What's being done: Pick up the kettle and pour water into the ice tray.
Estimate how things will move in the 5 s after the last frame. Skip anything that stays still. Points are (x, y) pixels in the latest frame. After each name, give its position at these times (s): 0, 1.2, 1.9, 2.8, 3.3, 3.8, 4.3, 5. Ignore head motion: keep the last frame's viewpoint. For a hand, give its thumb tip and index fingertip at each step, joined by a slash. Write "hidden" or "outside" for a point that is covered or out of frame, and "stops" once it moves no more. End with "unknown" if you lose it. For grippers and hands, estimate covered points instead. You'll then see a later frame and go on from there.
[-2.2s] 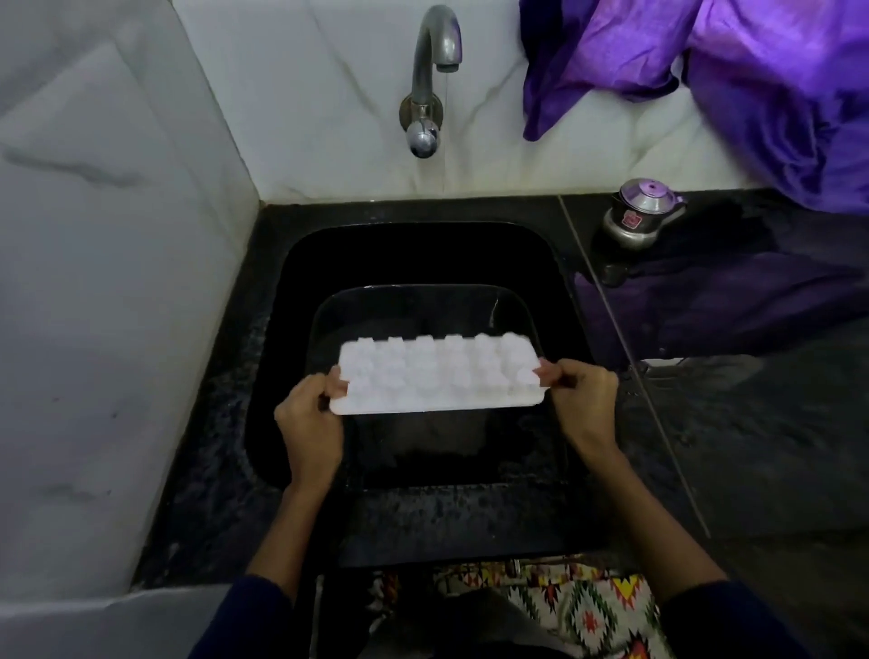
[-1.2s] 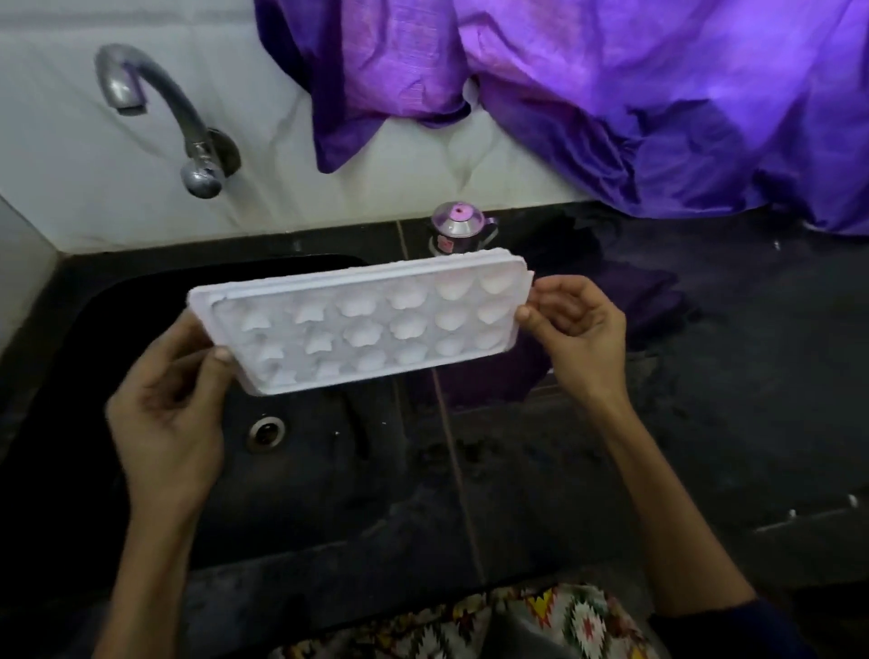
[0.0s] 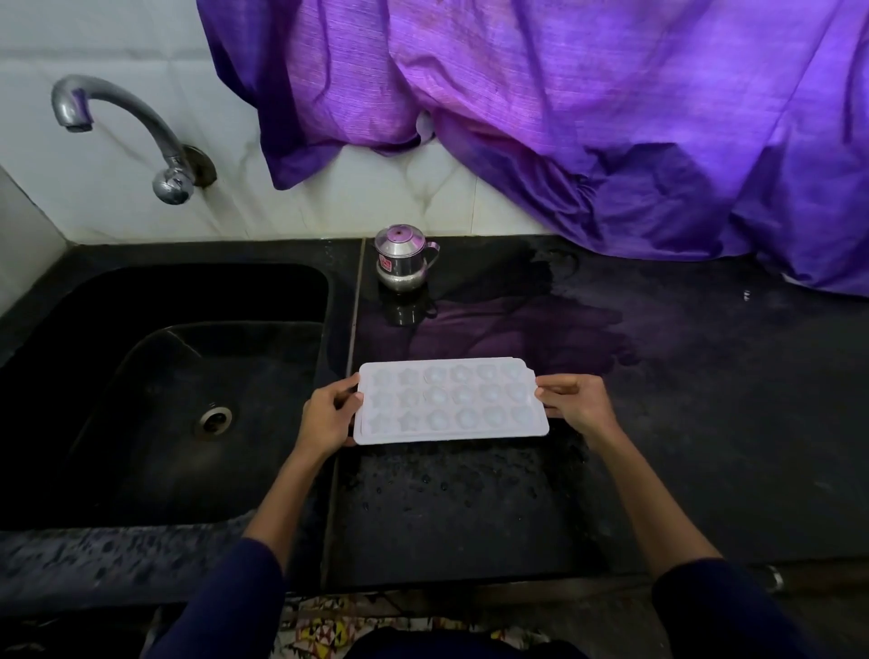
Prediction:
small steel kettle with lid: (402, 258) (401, 257) (406, 253) (562, 349) (576, 359) (579, 360) (582, 358) (592, 352)
left hand: (357, 392)/(353, 374) (412, 255)/(373, 249) (414, 257)/(393, 240) (563, 342)/(527, 320) (569, 353)/(571, 350) (568, 352)/(569, 349) (570, 349)/(573, 349) (585, 347)/(577, 333)
right hand: (536, 393)/(534, 383) (422, 237)/(435, 248) (420, 241)/(423, 254) (589, 362)/(593, 356) (596, 362)/(607, 362) (598, 359)/(606, 355) (603, 357)/(609, 352) (620, 365)/(626, 364)

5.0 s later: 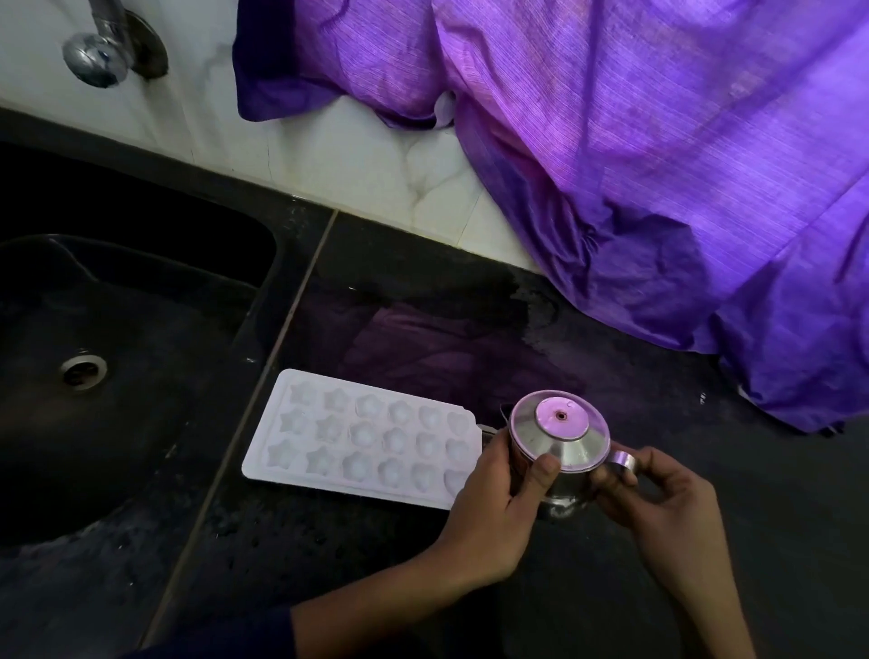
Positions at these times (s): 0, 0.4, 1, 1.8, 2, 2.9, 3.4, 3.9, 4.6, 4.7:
small steel kettle with lid: (559, 448) (554, 484) (557, 483) (563, 471) (559, 485) (564, 507) (569, 503) (565, 475) (522, 432) (523, 431)
left hand: (559, 453)/(550, 420) (549, 478)/(554, 448) (549, 471)/(549, 452) (564, 480)/(549, 438) (571, 503)/(538, 452) (579, 524)/(546, 476) (586, 530)/(541, 477) (576, 504)/(539, 436) (516, 430)/(512, 411) (514, 430)/(512, 411)
right hand: (586, 474)/(595, 478) (586, 495)/(594, 498) (584, 489)/(596, 497) (593, 496)/(601, 493) (591, 506)/(596, 495) (596, 519)/(597, 501) (603, 521)/(604, 505) (601, 501)/(603, 488) (547, 434)/(552, 429) (546, 434)/(551, 427)

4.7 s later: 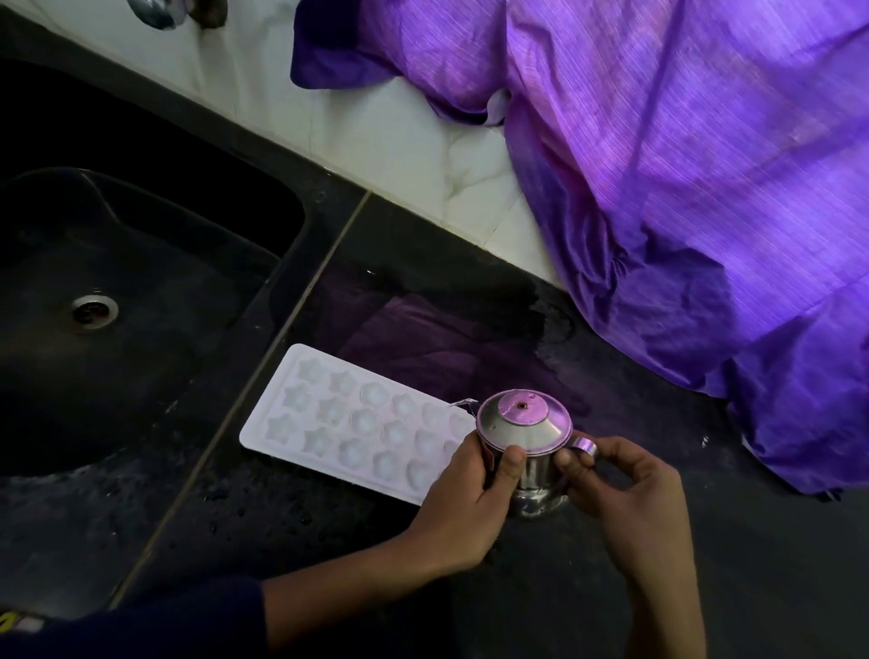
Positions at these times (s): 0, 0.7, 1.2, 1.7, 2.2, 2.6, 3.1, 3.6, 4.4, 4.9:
small steel kettle with lid: (528, 447) (525, 442) (530, 444) (516, 480) (519, 478) (525, 470) (523, 497) (526, 507) (536, 487) (504, 427)
left hand: (522, 445)/(519, 424) (522, 442)/(518, 426) (532, 453)/(518, 412) (513, 480)/(503, 456) (516, 475)/(507, 456) (532, 483)/(510, 433) (527, 505)/(502, 464) (529, 516)/(504, 476) (543, 506)/(516, 443) (500, 434)/(494, 398)
right hand: (552, 454)/(558, 448) (551, 450)/(555, 448) (565, 465)/(565, 454) (542, 486)/(548, 487) (545, 485)/(550, 478) (556, 491)/(561, 489) (554, 509)/(558, 505) (555, 519)/(557, 504) (568, 511)/(572, 507) (534, 435)/(538, 431)

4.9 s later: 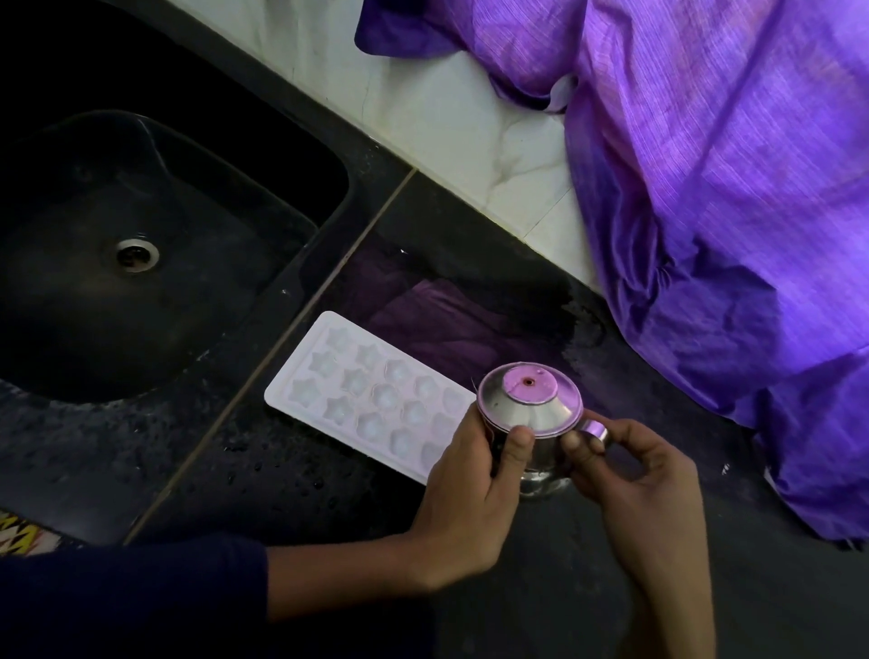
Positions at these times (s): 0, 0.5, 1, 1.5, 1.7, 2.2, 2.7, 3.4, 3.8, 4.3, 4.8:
small steel kettle with lid: (532, 421) (523, 415) (525, 415) (532, 421) (522, 440) (524, 445) (526, 443) (516, 464) (513, 478) (518, 477) (522, 445)
left hand: (529, 427)/(523, 391) (521, 413)/(515, 388) (526, 416)/(517, 388) (538, 433)/(521, 383) (525, 451)/(514, 404) (520, 457)/(511, 406) (527, 456)/(510, 399) (523, 487)/(494, 413) (521, 505)/(486, 428) (526, 501)/(488, 419) (528, 462)/(504, 391)
right hand: (562, 434)/(567, 431) (551, 424)/(554, 414) (553, 424)/(558, 412) (562, 444)/(566, 423) (551, 452)/(557, 432) (549, 457)/(554, 435) (551, 463)/(558, 441) (545, 480)/(549, 455) (544, 491)/(544, 467) (550, 494)/(552, 470) (551, 473)/(556, 458)

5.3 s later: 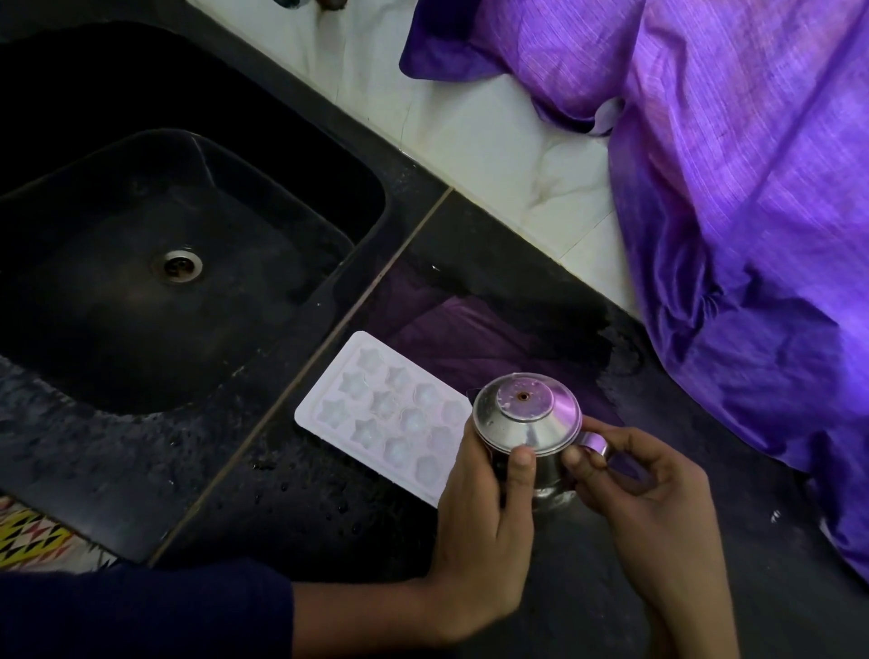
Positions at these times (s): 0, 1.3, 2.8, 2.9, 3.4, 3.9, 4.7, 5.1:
small steel kettle with lid: (530, 433) (526, 421) (519, 453) (520, 454) (502, 475) (499, 488) (502, 488) (500, 468)
left hand: (530, 445)/(520, 394) (528, 432)/(510, 384) (518, 459)/(511, 413) (521, 466)/(511, 415) (507, 503)/(474, 421) (496, 496)/(466, 435) (505, 518)/(468, 432) (506, 487)/(466, 414)
right hand: (558, 453)/(563, 437) (555, 442)/(559, 433) (552, 474)/(555, 448) (554, 476)/(556, 447) (540, 488)/(539, 472) (534, 499)/(532, 486) (536, 500)/(537, 488) (535, 489)/(535, 486)

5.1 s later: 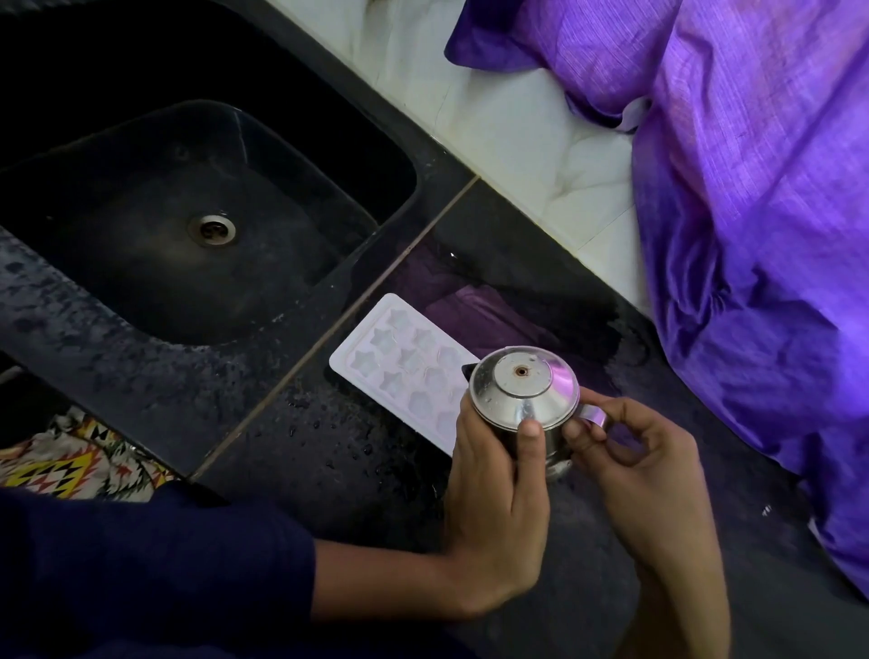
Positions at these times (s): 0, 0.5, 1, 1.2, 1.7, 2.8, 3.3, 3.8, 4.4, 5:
small steel kettle with lid: (527, 405) (517, 365) (509, 348) (508, 344) (513, 343) (509, 368) (510, 368) (516, 369) (502, 387) (503, 385)
left hand: (535, 416)/(496, 359) (522, 369)/(499, 334) (510, 348)/(495, 329) (509, 345)/(497, 323) (518, 343)/(496, 317) (512, 363)/(487, 335) (518, 368)/(491, 334) (528, 376)/(493, 325) (515, 407)/(465, 350) (516, 405)/(465, 348)
right hand: (557, 427)/(559, 421) (548, 381)/(549, 369) (535, 359)/(536, 336) (534, 356)/(534, 332) (539, 360)/(539, 340) (537, 379)/(534, 350) (537, 380)/(535, 352) (547, 389)/(546, 358) (536, 401)/(528, 372) (539, 400)/(532, 370)

